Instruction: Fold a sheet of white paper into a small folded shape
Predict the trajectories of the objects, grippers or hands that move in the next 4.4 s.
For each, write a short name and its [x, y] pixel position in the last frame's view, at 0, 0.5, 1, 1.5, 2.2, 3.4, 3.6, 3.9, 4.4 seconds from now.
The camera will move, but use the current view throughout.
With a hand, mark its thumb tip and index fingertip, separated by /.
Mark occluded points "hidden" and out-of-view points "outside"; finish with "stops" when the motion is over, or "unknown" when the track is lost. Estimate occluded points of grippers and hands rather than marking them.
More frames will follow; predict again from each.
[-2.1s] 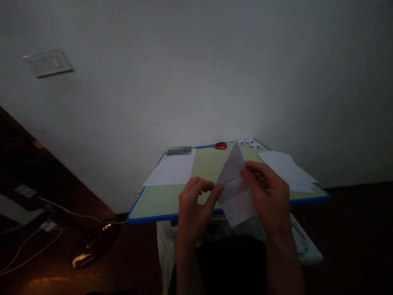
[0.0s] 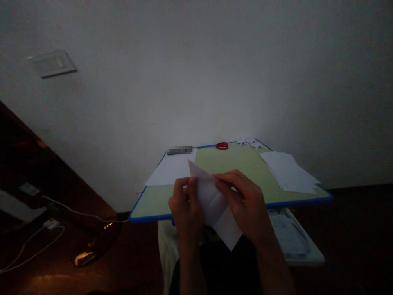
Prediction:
creased white paper sheet: [215, 206] [216, 212] [215, 213] [215, 216] [215, 211] [227, 226] [229, 222] [234, 218] [225, 204]
left hand: [192, 178]/[196, 188] [193, 178]/[192, 181] [190, 181]/[190, 186] [180, 182]/[184, 192] [185, 178]/[185, 178] [213, 192]/[213, 201] [214, 196]/[213, 205] [214, 203]/[214, 211] [203, 195]/[205, 202]
right hand: [217, 182]/[209, 179] [215, 187]/[206, 183] [215, 190]/[204, 186] [212, 196]/[201, 193] [213, 192]/[204, 188] [218, 182]/[215, 186] [228, 177]/[225, 181] [254, 168]/[251, 172] [257, 166]/[255, 167]

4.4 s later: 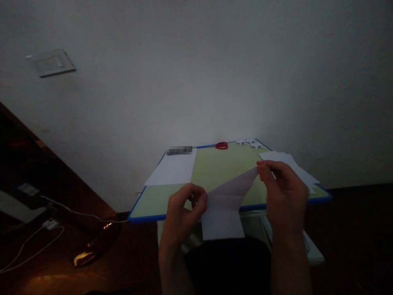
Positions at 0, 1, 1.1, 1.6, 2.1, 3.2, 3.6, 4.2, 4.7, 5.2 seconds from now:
creased white paper sheet: [225, 205] [213, 222] [214, 223] [201, 226] [193, 232] [210, 215] [217, 202] [217, 200] [214, 195] [217, 193]
left hand: [203, 195]/[205, 202] [212, 205]/[215, 215] [211, 206]/[213, 215] [192, 210]/[192, 222] [179, 208]/[180, 217] [186, 197]/[186, 206] [191, 191]/[191, 198] [200, 189]/[201, 188] [202, 184]/[192, 173] [209, 190]/[196, 169]
right hand: [258, 166]/[257, 167] [225, 200]/[224, 206] [230, 201]/[228, 207] [248, 196]/[247, 201] [262, 176]/[256, 171] [232, 186]/[230, 177] [226, 184]/[225, 182] [221, 182]/[233, 151] [219, 185]/[221, 177] [222, 179]/[224, 168]

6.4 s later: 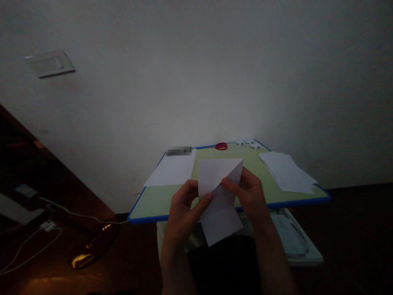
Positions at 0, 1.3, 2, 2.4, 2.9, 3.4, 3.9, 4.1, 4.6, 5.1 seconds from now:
creased white paper sheet: [219, 197] [215, 200] [218, 187] [219, 173] [219, 180] [219, 182] [206, 175] [204, 174] [206, 195] [216, 175]
left hand: [213, 195]/[207, 192] [203, 184]/[205, 180] [204, 187]/[203, 183] [202, 191]/[190, 169] [201, 184]/[194, 171] [207, 188]/[204, 180] [219, 184]/[219, 180] [203, 178]/[205, 184] [195, 178]/[192, 176] [212, 191]/[203, 177]
right hand: [222, 180]/[223, 170] [223, 189]/[222, 178] [226, 187]/[231, 183] [230, 178]/[233, 174] [231, 173]/[235, 173] [232, 173]/[235, 172] [213, 182]/[206, 177] [206, 194]/[202, 192] [221, 188]/[220, 168] [227, 172]/[229, 171]

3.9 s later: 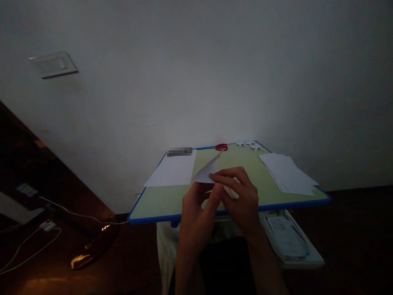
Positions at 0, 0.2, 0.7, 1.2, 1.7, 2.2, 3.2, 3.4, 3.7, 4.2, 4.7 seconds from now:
creased white paper sheet: [209, 175] [207, 174] [209, 195] [218, 175] [223, 176] [222, 177] [219, 183] [219, 179] [222, 176] [217, 178] [209, 179]
left hand: [222, 184]/[221, 180] [206, 178]/[208, 184] [198, 178]/[194, 176] [215, 190]/[206, 178] [214, 189]/[214, 185] [211, 186]/[211, 183] [210, 185]/[210, 183] [209, 184]/[209, 182] [209, 185]/[208, 184] [212, 183]/[208, 181] [211, 182]/[199, 180]
right hand: [216, 182]/[209, 177] [209, 193]/[205, 191] [224, 188]/[223, 168] [230, 172]/[231, 171] [235, 172]/[240, 169] [232, 175]/[235, 163] [230, 179]/[226, 171] [230, 176]/[228, 169] [235, 170]/[235, 165] [230, 174]/[226, 166] [222, 182]/[216, 175]

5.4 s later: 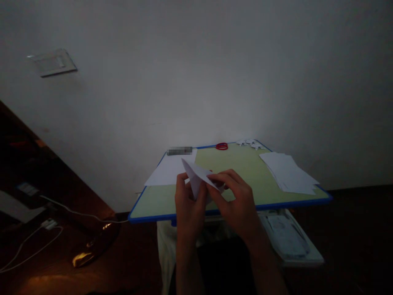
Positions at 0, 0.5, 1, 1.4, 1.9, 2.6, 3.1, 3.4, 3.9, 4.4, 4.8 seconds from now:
creased white paper sheet: [200, 179] [206, 185] [201, 182] [209, 185] [217, 193] [222, 199] [216, 192] [216, 185] [214, 189] [218, 190] [215, 183]
left hand: [211, 180]/[196, 179] [207, 179]/[203, 176] [206, 180]/[202, 176] [206, 181]/[204, 179] [212, 187]/[211, 185] [210, 190]/[217, 188] [201, 186]/[210, 176] [204, 183]/[212, 177] [208, 181]/[206, 182] [203, 186]/[215, 173] [199, 185]/[211, 170]
right hand: [209, 185]/[206, 179] [213, 182]/[207, 180] [207, 193]/[203, 179] [225, 175]/[223, 179] [217, 186]/[219, 176] [222, 181]/[225, 174] [235, 169]/[231, 164] [215, 184]/[213, 183] [214, 180]/[223, 176] [234, 167]/[240, 158] [217, 183]/[219, 184]

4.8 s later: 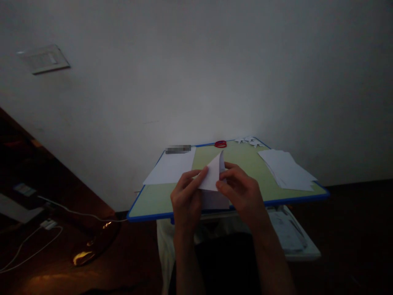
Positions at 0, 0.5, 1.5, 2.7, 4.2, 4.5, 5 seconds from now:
creased white paper sheet: [213, 182] [213, 196] [205, 187] [203, 189] [200, 188] [200, 188] [201, 192]
left hand: [197, 184]/[209, 169] [206, 181]/[204, 171] [205, 186]/[197, 160] [202, 182]/[192, 160] [201, 182]/[183, 161] [202, 181]/[183, 159] [200, 184]/[185, 163]
right hand: [215, 181]/[218, 183] [217, 177]/[212, 175] [212, 182]/[208, 174] [211, 185]/[205, 178] [209, 185]/[208, 182] [210, 186]/[207, 182] [212, 185]/[209, 185]

